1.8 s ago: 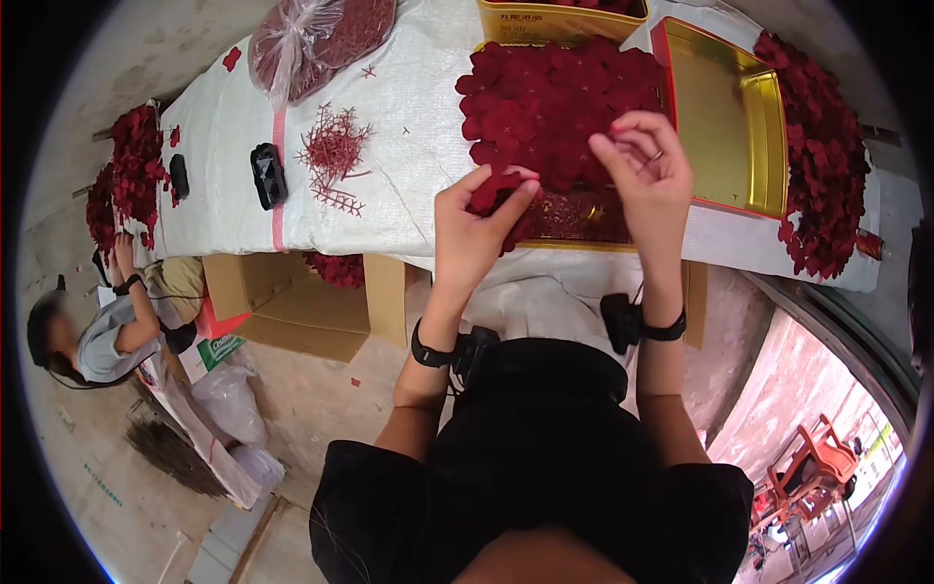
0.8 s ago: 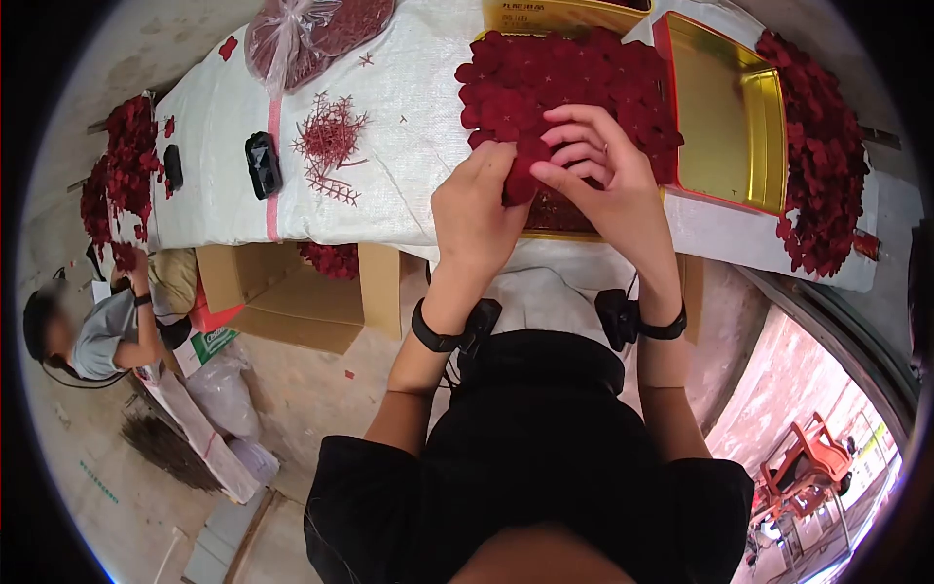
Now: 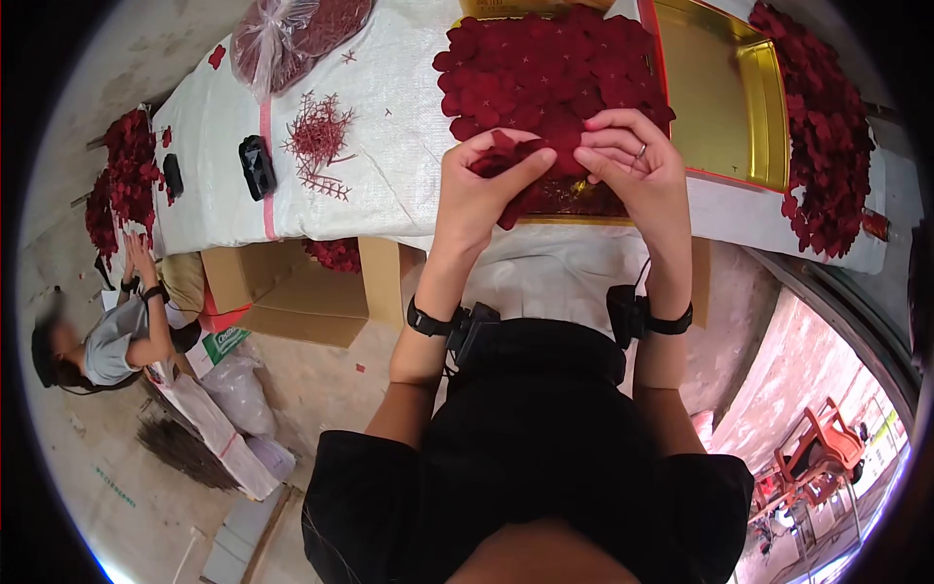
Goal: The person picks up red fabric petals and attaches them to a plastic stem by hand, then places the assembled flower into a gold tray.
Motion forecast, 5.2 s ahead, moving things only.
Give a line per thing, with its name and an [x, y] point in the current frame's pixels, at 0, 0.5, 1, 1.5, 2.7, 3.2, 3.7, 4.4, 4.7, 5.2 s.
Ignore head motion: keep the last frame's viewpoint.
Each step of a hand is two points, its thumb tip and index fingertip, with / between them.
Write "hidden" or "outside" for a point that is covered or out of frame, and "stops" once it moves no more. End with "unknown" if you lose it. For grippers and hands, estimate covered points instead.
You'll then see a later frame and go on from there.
bunch of red fabric petals: [506, 171] [479, 177] [480, 173] [489, 179] [511, 196] [510, 184] [521, 195] [523, 192] [523, 189] [497, 182]
red fabric flower: [562, 142] [523, 139] [523, 135] [535, 140] [569, 152] [570, 153] [578, 149] [582, 155] [583, 150] [586, 93]
left hand: [545, 156]/[541, 144] [505, 153]/[497, 140] [509, 145]/[499, 129] [521, 153]/[515, 141] [553, 176]/[557, 163] [551, 165]/[551, 157] [556, 171]/[556, 160] [559, 173]/[560, 162] [557, 172]/[561, 163] [515, 153]/[514, 140]
right hand: [581, 156]/[588, 126] [544, 202]/[541, 187] [555, 199]/[568, 192] [578, 198]/[573, 177] [573, 175]/[604, 159] [572, 173]/[606, 154] [583, 172]/[615, 155] [581, 176]/[621, 161] [578, 169]/[619, 163] [594, 97]/[602, 87]

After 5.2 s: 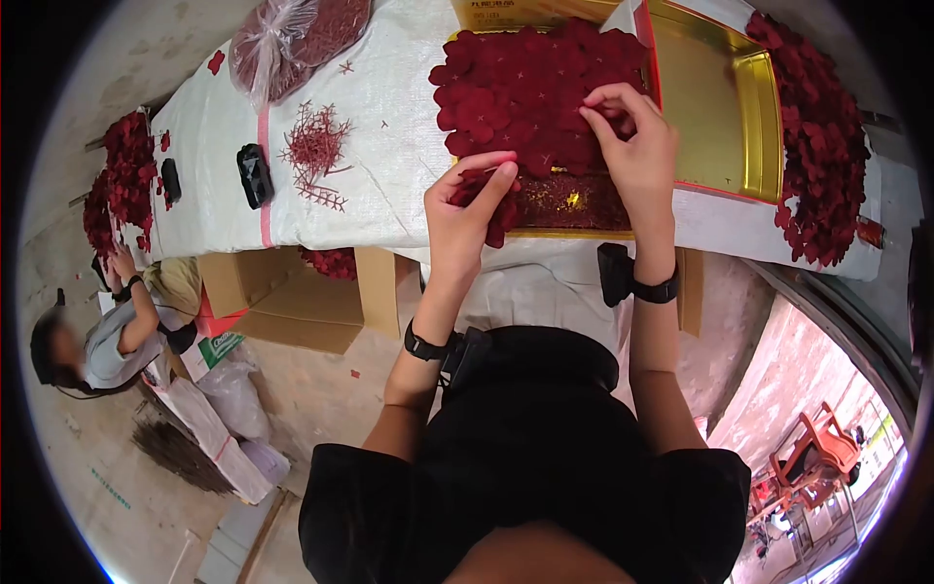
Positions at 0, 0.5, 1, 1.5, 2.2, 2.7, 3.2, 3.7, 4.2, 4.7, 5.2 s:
bunch of red fabric petals: [490, 199] [510, 182] [508, 196] [495, 210] [498, 205] [503, 207] [496, 211] [503, 214] [490, 206] [496, 207] [504, 220]
red fabric flower: hidden hidden [543, 167] [546, 156] [546, 168] [550, 182] [527, 184] [535, 189] [522, 178] [528, 180] [538, 192]
left hand: [508, 170]/[508, 157] [548, 189]/[535, 157] [543, 203]/[530, 178] [524, 180]/[533, 184] [542, 199]/[529, 178] [543, 194]/[533, 195] [531, 194]/[521, 196] [543, 205]/[539, 196] [529, 190]/[515, 190] [533, 193]/[526, 191] [540, 184]/[537, 190]
right hand: [587, 114]/[595, 104] [544, 188]/[551, 165] [545, 179]/[550, 163] [580, 175]/[585, 157] [571, 196]/[596, 139] [578, 186]/[579, 162] [575, 207]/[575, 190] [565, 188]/[574, 179] [590, 213]/[591, 205] [588, 212]/[588, 201] [568, 224]/[570, 205]

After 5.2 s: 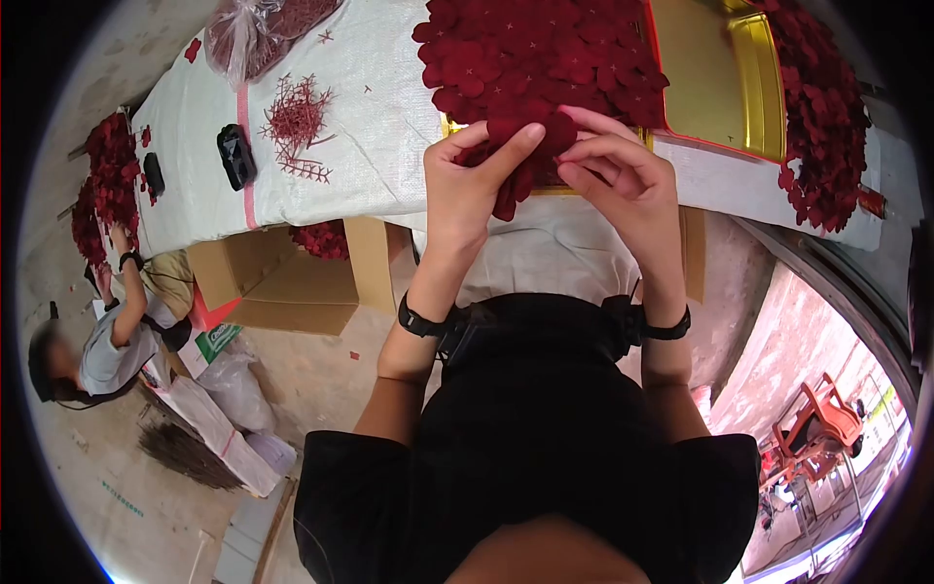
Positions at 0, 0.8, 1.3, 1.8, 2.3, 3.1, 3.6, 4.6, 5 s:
left hand: [537, 129]/[534, 137] [561, 154]/[553, 147] [548, 141]/[540, 143] [549, 137]/[541, 147] [538, 145]/[537, 135] [552, 152]/[545, 133] [549, 153]/[536, 139] [547, 154]/[542, 128] [535, 151]/[533, 131]
right hand: [570, 171]/[572, 149] [573, 176]/[578, 164] [568, 171]/[585, 153] [575, 160]/[609, 155] [572, 162]/[623, 177] [586, 163]/[629, 167] [572, 157]/[612, 154] [580, 155]/[586, 133] [569, 159]/[575, 131]

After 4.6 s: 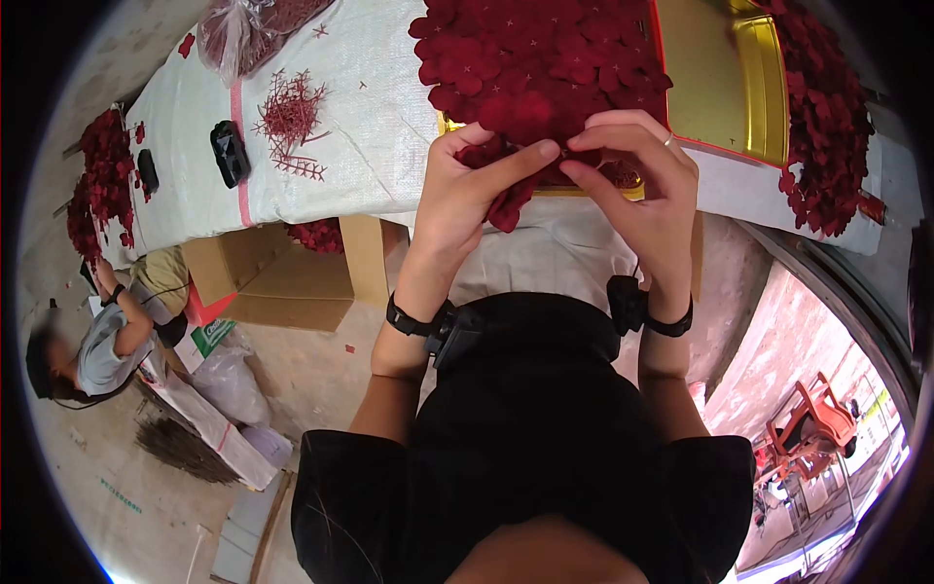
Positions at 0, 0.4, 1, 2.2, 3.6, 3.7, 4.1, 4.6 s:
bunch of red fabric petals: [499, 175] [495, 177] [499, 176] [507, 165] [492, 161] [481, 158] [468, 153] [495, 161]
red fabric flower: [528, 128] [526, 126] [538, 128] [570, 131] hidden hidden hidden hidden
red fabric flower: hidden hidden hidden hidden [546, 129] [532, 126] [509, 109] [543, 122]
left hand: [546, 159]/[542, 132] [534, 156]/[532, 135] [551, 162]/[550, 141] [542, 153]/[541, 135] [535, 149]/[525, 137] [520, 139]/[512, 130] [496, 125]/[492, 115] [537, 137]/[528, 125]
right hand: [580, 161]/[587, 139] [569, 165]/[576, 137] [580, 168]/[582, 149] [568, 146]/[596, 129] [573, 137]/[576, 107] [570, 150]/[570, 127] [563, 172]/[565, 159] [590, 162]/[592, 136]

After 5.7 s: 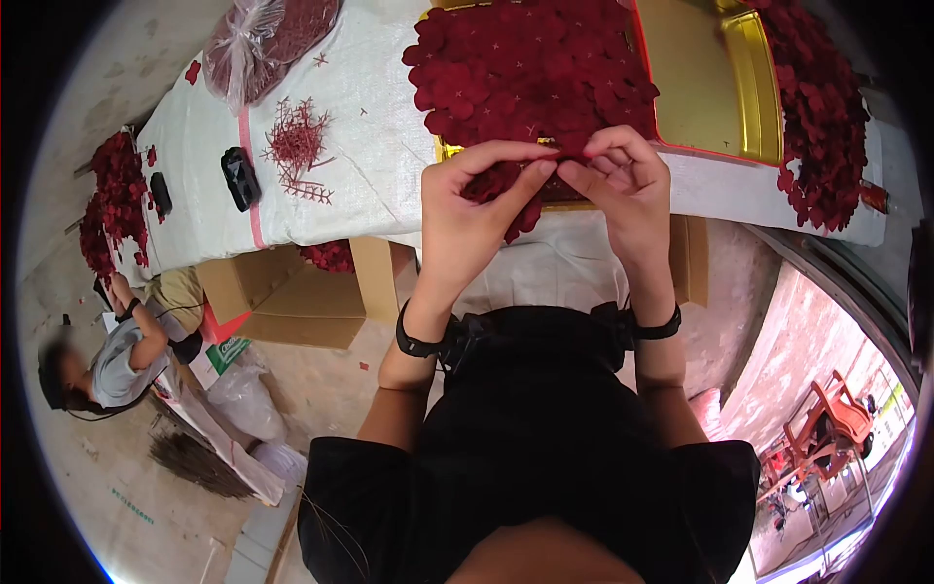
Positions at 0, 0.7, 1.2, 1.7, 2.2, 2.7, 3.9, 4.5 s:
bunch of red fabric petals: [502, 191] [485, 179] [475, 178] [486, 175] [491, 175] [474, 185] [475, 168] [477, 169]
red fabric flower: [566, 152] [550, 113] [597, 68] hidden hidden hidden hidden hidden
red fabric flower: hidden hidden hidden hidden [512, 176] [544, 151] [536, 147] [548, 136]
left hand: [543, 169]/[546, 156] [508, 147]/[514, 138] [474, 129]/[491, 128] [472, 119]/[492, 131] [490, 121]/[499, 146] [489, 126]/[510, 146] [504, 121]/[503, 146] [518, 137]/[498, 141]
right hand: [568, 173]/[585, 146] [557, 134]/[585, 119] [594, 66]/[610, 49] [510, 199]/[513, 159] [529, 171]/[528, 161] [561, 148]/[552, 118] [560, 170]/[575, 171] [557, 164]/[568, 164]

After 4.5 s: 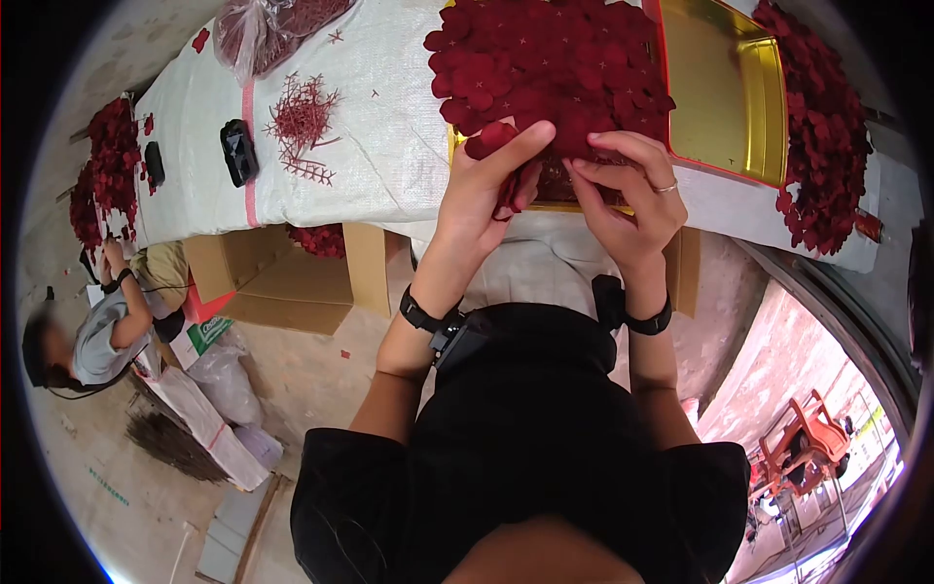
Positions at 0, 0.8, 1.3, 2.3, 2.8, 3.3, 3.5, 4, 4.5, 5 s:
bunch of red fabric petals: [499, 161] [505, 166] [499, 166] [474, 154] [480, 158] [514, 190] [515, 196] [519, 199] [519, 201] [529, 188]
red fabric flower: [574, 136] [572, 135] [567, 134] [529, 130] [535, 133] [582, 175] [583, 183] [586, 190] [591, 194] [589, 179]
left hand: [544, 134]/[522, 135] [560, 162]/[548, 143] [557, 162]/[539, 138] [519, 135]/[509, 124] [525, 140]/[515, 129] [565, 179]/[558, 160] [568, 192]/[562, 173] [573, 197]/[569, 176] [566, 196]/[574, 178] [574, 179]/[575, 168]
right hand: [577, 164]/[591, 166] [592, 142]/[598, 104] [593, 137]/[600, 125] [569, 188]/[573, 175] [577, 188]/[586, 181] [577, 188]/[594, 168] [576, 196]/[596, 174] [580, 194]/[597, 172] [579, 190]/[591, 156] [589, 172]/[600, 152]

